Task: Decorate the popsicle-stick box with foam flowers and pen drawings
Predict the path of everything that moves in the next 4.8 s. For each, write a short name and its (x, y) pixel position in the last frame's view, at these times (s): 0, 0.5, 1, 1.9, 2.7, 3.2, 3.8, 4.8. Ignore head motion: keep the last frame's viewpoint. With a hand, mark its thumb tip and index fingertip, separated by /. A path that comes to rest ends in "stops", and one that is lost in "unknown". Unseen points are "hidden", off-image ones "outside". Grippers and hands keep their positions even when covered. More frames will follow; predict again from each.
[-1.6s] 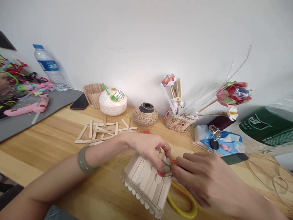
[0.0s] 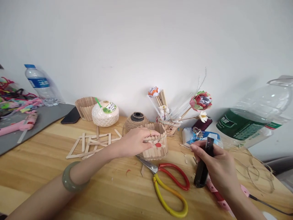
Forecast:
popsicle-stick box: (154, 143) (167, 142) (169, 146) (170, 144) (174, 146) (162, 140) (166, 144) (166, 142)
black utility knife: (204, 163) (244, 177) outside (224, 158) (237, 174) stops
left hand: (153, 144)/(161, 136) (166, 151)/(174, 148) (159, 131)/(159, 128) (164, 157)/(166, 127) (163, 156)/(185, 157) (152, 148)/(166, 132) (162, 142)/(155, 126) (156, 123)/(155, 124)
right hand: (191, 143)/(194, 149) (237, 153)/(239, 158) outside (206, 141)/(205, 139) (171, 168)/(168, 164) (181, 167)/(174, 166) (204, 142)/(194, 138) (187, 136)/(186, 141)

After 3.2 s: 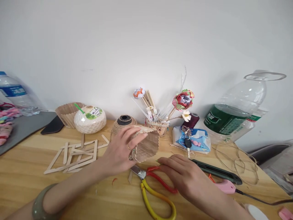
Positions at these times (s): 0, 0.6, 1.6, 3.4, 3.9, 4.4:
popsicle-stick box: (145, 144) (151, 146) stops
white marker with blue tip: hidden hidden hidden (177, 174) (174, 187) hidden
small green foam piece: hidden (184, 141) hidden (168, 145) stops
left hand: (137, 152)/(148, 134) (147, 144)/(141, 128) (141, 125)/(142, 126) (181, 179)/(176, 184) (176, 187)/(163, 193) (132, 138)/(136, 146)
right hand: (165, 170)/(159, 169) (190, 140)/(181, 136) (174, 135)/(173, 141) unknown

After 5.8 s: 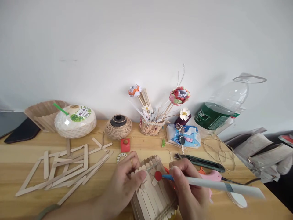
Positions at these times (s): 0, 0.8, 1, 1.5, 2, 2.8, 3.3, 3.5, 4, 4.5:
white marker with blue tip: (213, 185) (207, 191) (211, 192) (209, 193) (208, 192) (208, 192) (208, 193) (208, 193) (207, 197) (205, 197)
left hand: (146, 166)/(133, 180) (139, 163)/(138, 180) (139, 163)/(138, 179) (139, 163)/(139, 180) (139, 163)/(140, 180) (139, 163)/(139, 179) (139, 164)/(138, 181) stops
right hand: (172, 164)/(168, 181) (166, 167)/(165, 181) (169, 167)/(168, 183) (166, 169)/(165, 184) (166, 167)/(165, 181) (169, 166)/(166, 181) (168, 168)/(168, 185) (169, 168)/(169, 184) (166, 172)/(169, 189) (164, 172)/(168, 188)

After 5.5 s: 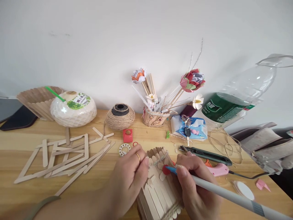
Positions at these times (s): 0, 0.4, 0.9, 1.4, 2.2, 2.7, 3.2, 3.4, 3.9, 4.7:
white marker with blue tip: (224, 194) (226, 193) (229, 194) (230, 192) (231, 193) (230, 195) (229, 197) (229, 198) (228, 200) (226, 196)
right hand: (176, 164)/(176, 177) (177, 163)/(177, 178) (179, 162)/(178, 178) (180, 159)/(179, 175) (182, 160)/(182, 178) (180, 162)/(183, 183) (176, 164)/(178, 182) (180, 166)/(182, 185) (177, 167)/(181, 186) (175, 165)/(178, 182)

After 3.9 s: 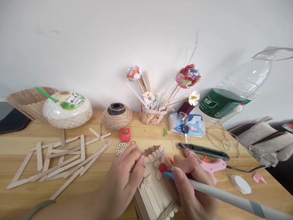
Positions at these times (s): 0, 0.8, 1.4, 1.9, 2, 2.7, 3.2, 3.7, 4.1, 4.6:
white marker with blue tip: (224, 197) (222, 192) (222, 193) (223, 190) (223, 188) (224, 191) (226, 190) stops
right hand: (173, 165)/(177, 184) (171, 163)/(174, 180) (174, 163)/(176, 180) (172, 161)/(173, 174) (172, 160)/(173, 175) (176, 161)/(174, 173) (177, 160)/(176, 175) (175, 162)/(176, 178) (174, 160)/(173, 175) (178, 160)/(176, 175)

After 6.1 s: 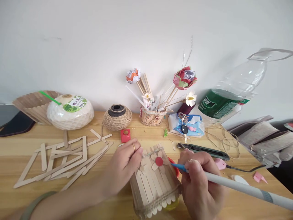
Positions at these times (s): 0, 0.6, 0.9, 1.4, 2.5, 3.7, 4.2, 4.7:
popsicle-stick box: (154, 180) (152, 166) stops
white marker with blue tip: (229, 184) (236, 177) (234, 170) (231, 179) (223, 210) (159, 102) hidden hidden
translucent marker cap: hidden hidden (121, 125) (143, 156) (165, 194) hidden hidden hidden
left hand: (140, 146)/(136, 163) (129, 127)/(134, 130) (129, 124)/(127, 117) (152, 160)/(148, 155) (175, 203)/(169, 201) (136, 137)/(141, 139) (136, 137)/(141, 140) (134, 137)/(139, 140)
right hand: (190, 157)/(186, 174) (210, 147)/(191, 156) (205, 146)/(201, 155) (224, 165)/(215, 174) (216, 204)/(197, 206) (157, 105)/(158, 109) (153, 103)/(156, 97) unknown

